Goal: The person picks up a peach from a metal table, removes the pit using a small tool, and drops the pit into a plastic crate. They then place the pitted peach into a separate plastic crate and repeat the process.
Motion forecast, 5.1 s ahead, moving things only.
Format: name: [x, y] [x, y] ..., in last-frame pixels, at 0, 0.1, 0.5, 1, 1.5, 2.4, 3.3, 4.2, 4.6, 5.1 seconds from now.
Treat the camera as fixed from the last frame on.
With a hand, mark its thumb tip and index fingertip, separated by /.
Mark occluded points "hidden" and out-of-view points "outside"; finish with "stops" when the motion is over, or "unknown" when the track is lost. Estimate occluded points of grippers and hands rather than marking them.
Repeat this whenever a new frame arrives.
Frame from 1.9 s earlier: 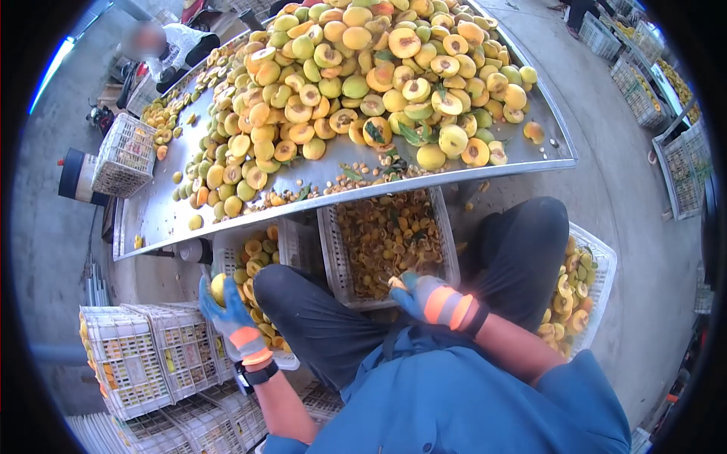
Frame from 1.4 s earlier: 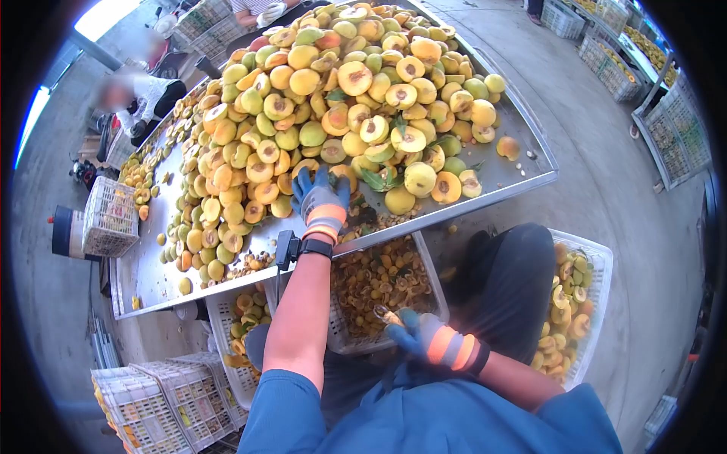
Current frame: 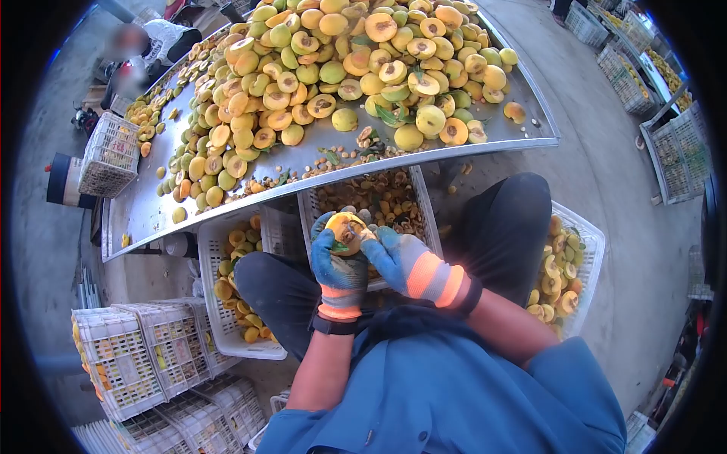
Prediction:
small pitting knife: [363, 234] [363, 237] [365, 245] [365, 250] [362, 254] [377, 237] [392, 226] [365, 236] [368, 244] [369, 255]
peach half with leaf: [345, 233] [345, 233] [349, 238] [349, 241] [353, 242] [300, 237] hidden hidden hidden hidden
yellow-green peach half: [344, 119] [344, 119] [344, 119] [344, 119] [344, 119] [344, 119] [347, 114] [352, 232] [357, 237] [361, 246]
left hand: [327, 232]/[334, 211] [323, 233]/[336, 212] [335, 241]/[340, 223] [344, 240]/[341, 228] [331, 239]/[341, 225] [305, 238]/[296, 221] [354, 122]/[343, 110] [335, 226]/[351, 213] [349, 226]/[358, 220] [335, 227]/[362, 230]
right hand: [368, 250]/[368, 245] [368, 255]/[367, 249] [377, 272]/[367, 257] [374, 273]/[366, 259] [361, 269]/[361, 276] [379, 245]/[380, 261] [399, 240]/[392, 241] [374, 256]/[365, 248] [369, 257]/[363, 259] [373, 270]/[363, 269]

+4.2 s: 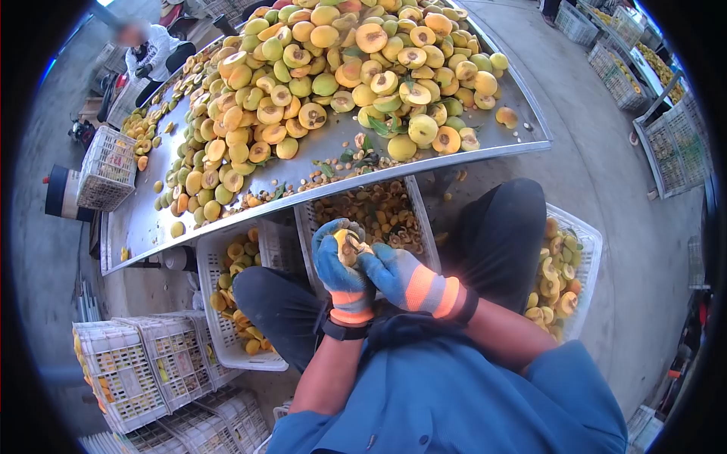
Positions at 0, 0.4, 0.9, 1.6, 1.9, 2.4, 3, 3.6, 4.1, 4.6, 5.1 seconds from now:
small pitting knife: [361, 247] [364, 256] [366, 266] [372, 266] [374, 274] [379, 282] [379, 264] [411, 227] [367, 235] [369, 258] [365, 264]
yellow-green peach half: [348, 245] [352, 249] [356, 258] [367, 254] [369, 257] [371, 259] hidden hidden hidden hidden hidden
pale yellow peach half: [423, 129] [423, 129] [423, 129] [423, 129] [423, 129] [423, 129] [423, 129] [385, 131] [337, 226] [345, 256] [352, 262]
left hand: [330, 239]/[346, 226] [344, 239]/[353, 233] [331, 240]/[358, 242] [345, 238]/[368, 243] [345, 239]/[374, 246] [347, 238]/[371, 243] [280, 210]/[271, 196] [378, 117]/[386, 109] [309, 223]/[337, 205] [326, 248]/[343, 236] [347, 252]/[352, 243]
right hand: [371, 267]/[361, 259] [365, 268]/[360, 271] [369, 281]/[360, 281] [373, 284]/[371, 285] [376, 269]/[385, 293] [379, 270]/[384, 295] [383, 272]/[395, 270] [409, 243]/[407, 238] [369, 243]/[366, 256] [370, 272]/[368, 273] [372, 285]/[362, 277]

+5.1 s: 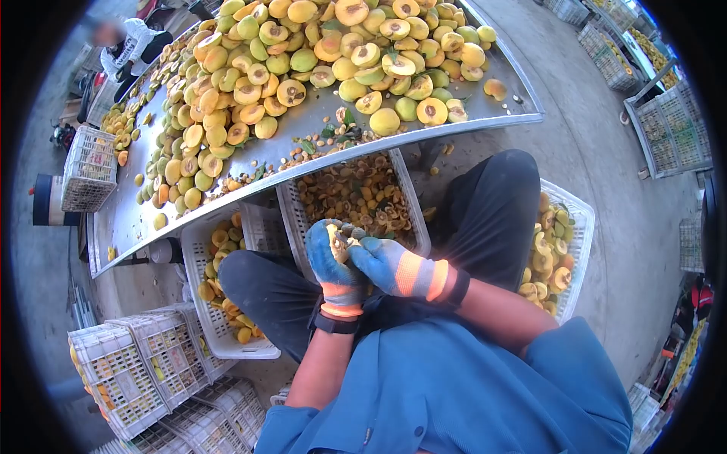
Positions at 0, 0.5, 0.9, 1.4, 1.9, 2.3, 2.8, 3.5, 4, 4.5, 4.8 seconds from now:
small pitting knife: [351, 243] [348, 245] [349, 251] [342, 262] [361, 271] [351, 243] [372, 240] [398, 168] [362, 200] [362, 223] [357, 233]
pale yellow peach half: [337, 242] [338, 240] [337, 248] [332, 255] [350, 247] [279, 244] hidden hidden hidden hidden hidden
yellow peach half: [368, 102] [368, 102] [368, 102] [368, 102] [368, 102] [368, 102] [368, 102] [331, 151] [342, 222] [329, 224] [337, 232]
left hand: [331, 231]/[336, 221] [328, 233]/[331, 228] [322, 232]/[335, 225] [305, 239]/[330, 237] [318, 231]/[350, 231] [264, 231]/[274, 227] [345, 117]/[334, 114] [316, 145]/[324, 137] [323, 215]/[330, 198] [305, 222]/[320, 199] [320, 233]/[323, 209]
right hand: [359, 265]/[348, 257] [354, 268]/[346, 259] [350, 271]/[349, 268] [341, 272]/[342, 284] [359, 261]/[372, 285] [358, 251]/[360, 269] [375, 248]/[378, 250] [390, 184]/[386, 179] [353, 217]/[357, 206] [371, 242]/[367, 240] [363, 251]/[356, 242]

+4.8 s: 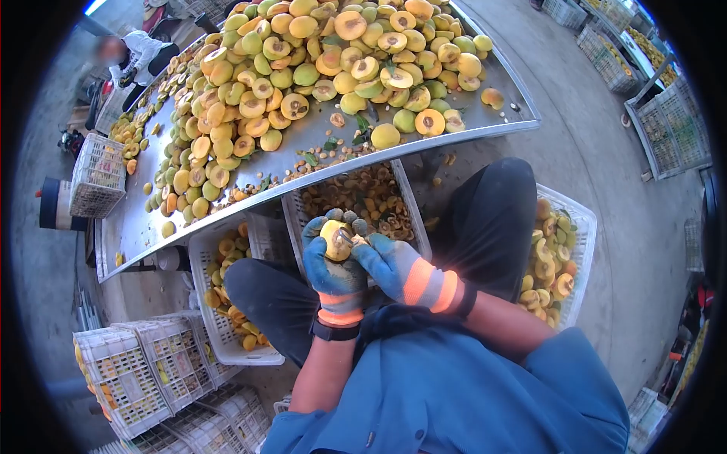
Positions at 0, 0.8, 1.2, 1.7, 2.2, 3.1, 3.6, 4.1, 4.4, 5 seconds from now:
small pitting knife: [356, 241] [350, 250] [349, 252] [351, 259] [366, 270] [364, 256] [389, 220] [343, 218] [349, 237] [357, 255]
yellow peach half: [336, 239] [331, 251] [334, 250] [339, 251] [355, 250] hidden hidden hidden hidden hidden
round yellow peach half: [385, 137] [385, 137] [385, 137] [385, 137] [385, 137] [385, 137] [379, 129] [321, 218] [334, 237] [342, 245]
left hand: [320, 241]/[323, 218] [318, 244]/[330, 228] [338, 243]/[334, 235] [317, 235]/[339, 235] [333, 228]/[356, 235] [224, 224]/[213, 215] [389, 132]/[374, 117] [304, 212]/[320, 196] [341, 231]/[338, 222] [316, 226]/[338, 227]
right hand: [361, 257]/[355, 250] [359, 277]/[349, 261] [361, 278]/[350, 260] [351, 271]/[352, 282] [363, 261]/[379, 283] [365, 265]/[374, 260] [394, 248]/[388, 223] [352, 235]/[354, 238] [355, 251]/[358, 252] [359, 269]/[358, 271]

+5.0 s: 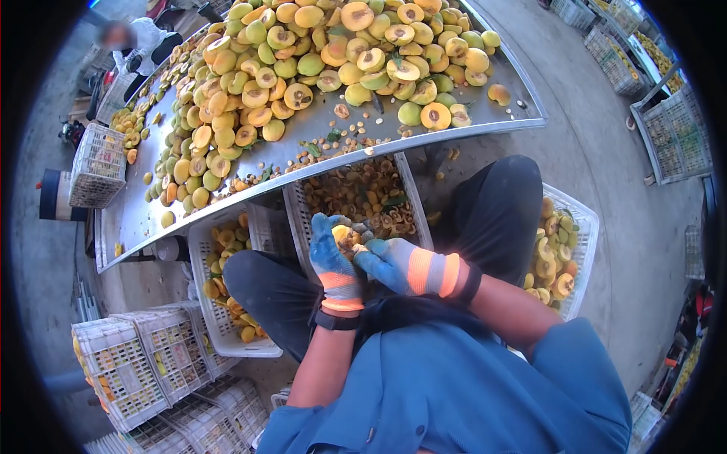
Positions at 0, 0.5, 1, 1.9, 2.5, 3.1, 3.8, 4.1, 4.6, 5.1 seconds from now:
small pitting knife: [359, 249] [360, 255] [368, 277] [361, 234] [393, 188] [351, 211] [354, 227] [349, 231] [346, 240] [349, 247]
yellow-green peach half: [358, 94] [358, 94] [358, 94] [358, 94] [347, 107] [334, 209] [336, 227] [334, 226] [332, 233] [339, 239]
left hand: [318, 219]/[340, 220] [320, 224]/[349, 236] [322, 229]/[347, 238] [293, 131]/[279, 119] [359, 108]/[342, 102] [321, 227]/[335, 200] [313, 225]/[332, 205] [315, 223]/[327, 204] [313, 227]/[329, 215] [317, 228]/[336, 220]
right hand: [361, 263]/[359, 265] [360, 263]/[373, 282] [358, 259]/[365, 284] [379, 255]/[365, 244] [398, 201]/[394, 206] [353, 230]/[349, 225] [355, 245]/[355, 237] [359, 260]/[349, 245] [363, 278]/[348, 256] [348, 253]/[362, 277]

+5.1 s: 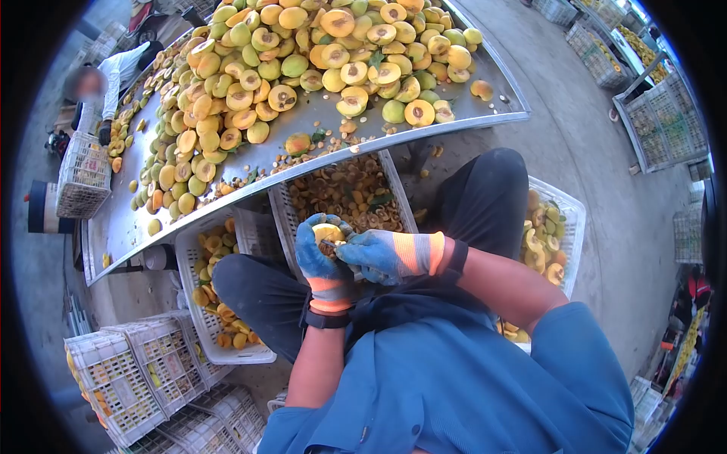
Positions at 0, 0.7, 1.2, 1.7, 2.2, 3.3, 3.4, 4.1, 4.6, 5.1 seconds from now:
small pitting knife: [338, 244] [338, 250] [358, 260] [344, 250] [367, 232] [331, 216] [330, 218] [340, 231] [344, 239] [344, 246]
yellow-green peach half: [328, 237] [332, 238] [345, 236] [185, 319] hidden hidden hidden hidden hidden hidden
large yellow peach half: [352, 101] [352, 101] [352, 101] [352, 101] [350, 108] [317, 216] [318, 221] [328, 230] [331, 238] [333, 239]
left hand: [306, 227]/[324, 218] [309, 231]/[328, 222] [319, 223]/[343, 219] [186, 304]/[174, 310] [356, 105]/[337, 92] [282, 219]/[297, 188] [282, 223]/[298, 194] [320, 220]/[323, 213] [332, 228]/[328, 221] [340, 231]/[334, 225]
right hand: [338, 250]/[353, 274] [340, 257]/[351, 278] [351, 250]/[363, 276] [344, 258]/[359, 257] [373, 240]/[379, 243] [337, 235]/[343, 230] [337, 237]/[342, 232] [351, 255]/[343, 246] [346, 255]/[341, 254] [344, 259]/[352, 275]

